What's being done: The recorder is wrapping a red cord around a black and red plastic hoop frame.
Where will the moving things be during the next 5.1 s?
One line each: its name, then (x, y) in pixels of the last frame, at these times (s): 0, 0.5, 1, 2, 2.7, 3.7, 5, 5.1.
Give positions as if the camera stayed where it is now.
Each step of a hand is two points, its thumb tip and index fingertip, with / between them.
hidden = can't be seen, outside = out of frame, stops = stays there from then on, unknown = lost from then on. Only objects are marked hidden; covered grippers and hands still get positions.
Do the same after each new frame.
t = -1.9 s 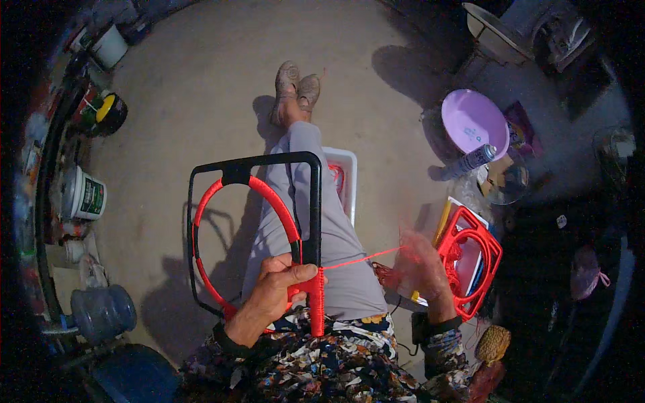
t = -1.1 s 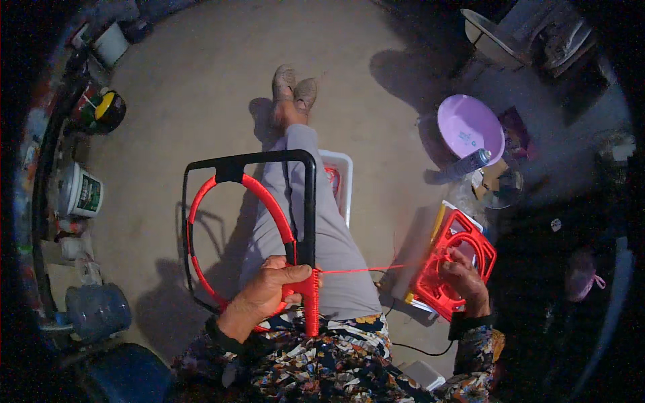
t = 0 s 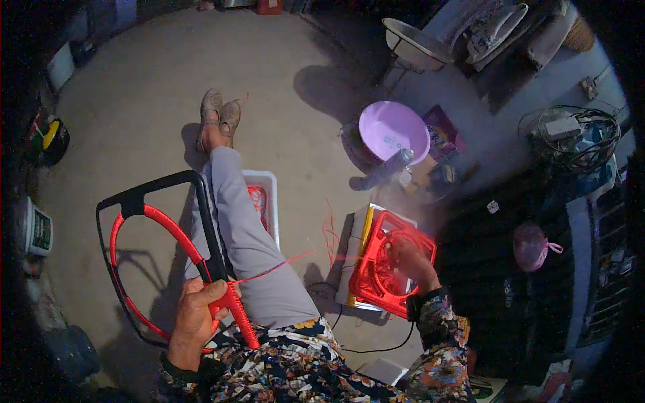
black and red plastic hoop frame: (167, 262) (179, 263) (175, 262) (182, 262) (194, 257) (195, 256) (200, 257) (202, 256)
bundle of red cord: (389, 254) (364, 259) (312, 260) (345, 263) (245, 243) (217, 273) (364, 274) (360, 274)
left hand: (221, 282)/(227, 281) (240, 285)/(248, 288) (242, 292)/(249, 286) (231, 279)/(241, 283) (232, 278)/(245, 279) (234, 275)/(242, 285) (234, 278)/(239, 267) (236, 277)/(242, 267)
right hand: (396, 247)/(391, 245) (383, 240)/(376, 233) (308, 276)/(300, 259) (334, 267)/(331, 255) (258, 259)/(250, 253) (308, 264)/(307, 258) (357, 278)/(359, 263) (350, 273)/(350, 260)

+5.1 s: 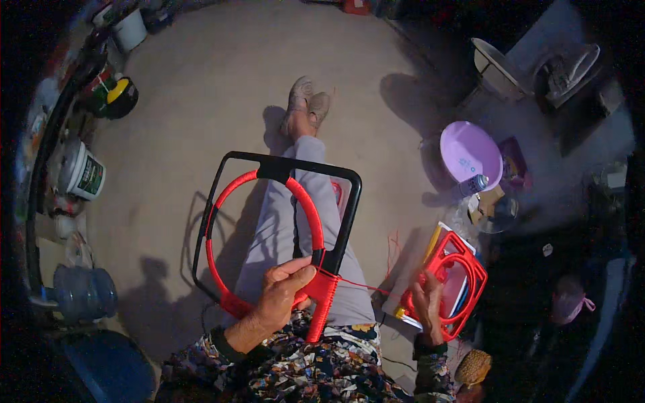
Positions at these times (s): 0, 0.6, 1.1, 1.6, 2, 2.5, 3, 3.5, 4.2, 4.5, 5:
black and red plastic hoop frame: (276, 242) (274, 243) (268, 241) (268, 237) (270, 233) (290, 233) (302, 245) (300, 240) (289, 241) stops
bundle of red cord: (417, 288) (369, 280) (365, 283) (354, 269) (355, 262) (340, 264) (357, 293) (357, 294) (368, 286) (386, 285) (373, 246)
left hand: (309, 268)/(313, 260) (305, 267)/(314, 265) (303, 270)/(306, 270) (269, 253)/(281, 254) (260, 245)/(277, 249) (294, 256)/(303, 249) (320, 287)/(325, 283) (315, 280)/(322, 282) (319, 281)/(327, 280) (322, 283)/(329, 280) (317, 278)/(322, 274)
right hand: (408, 285)/(412, 272) (357, 281)/(362, 290) (353, 287)/(358, 298) (337, 274)/(341, 289) (337, 266)/(338, 281) (323, 274)/(323, 256) (339, 294)/(339, 287) (339, 299)/(354, 287) (355, 286)/(358, 282) (364, 287)/(364, 283) (353, 256)/(356, 226)

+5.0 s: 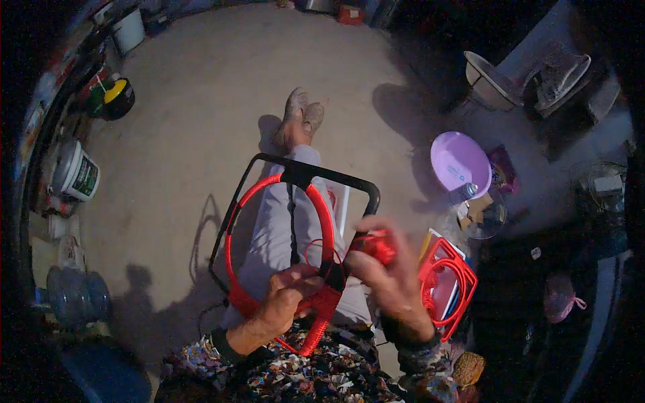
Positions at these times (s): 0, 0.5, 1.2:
bundle of red cord: (375, 248) (386, 263) (379, 271)
left hand: (320, 280)/(324, 276) (319, 276)/(321, 276) (316, 278)/(310, 260)
right hand: (357, 257)/(359, 230) (385, 270)/(378, 260) (364, 276)/(358, 279)

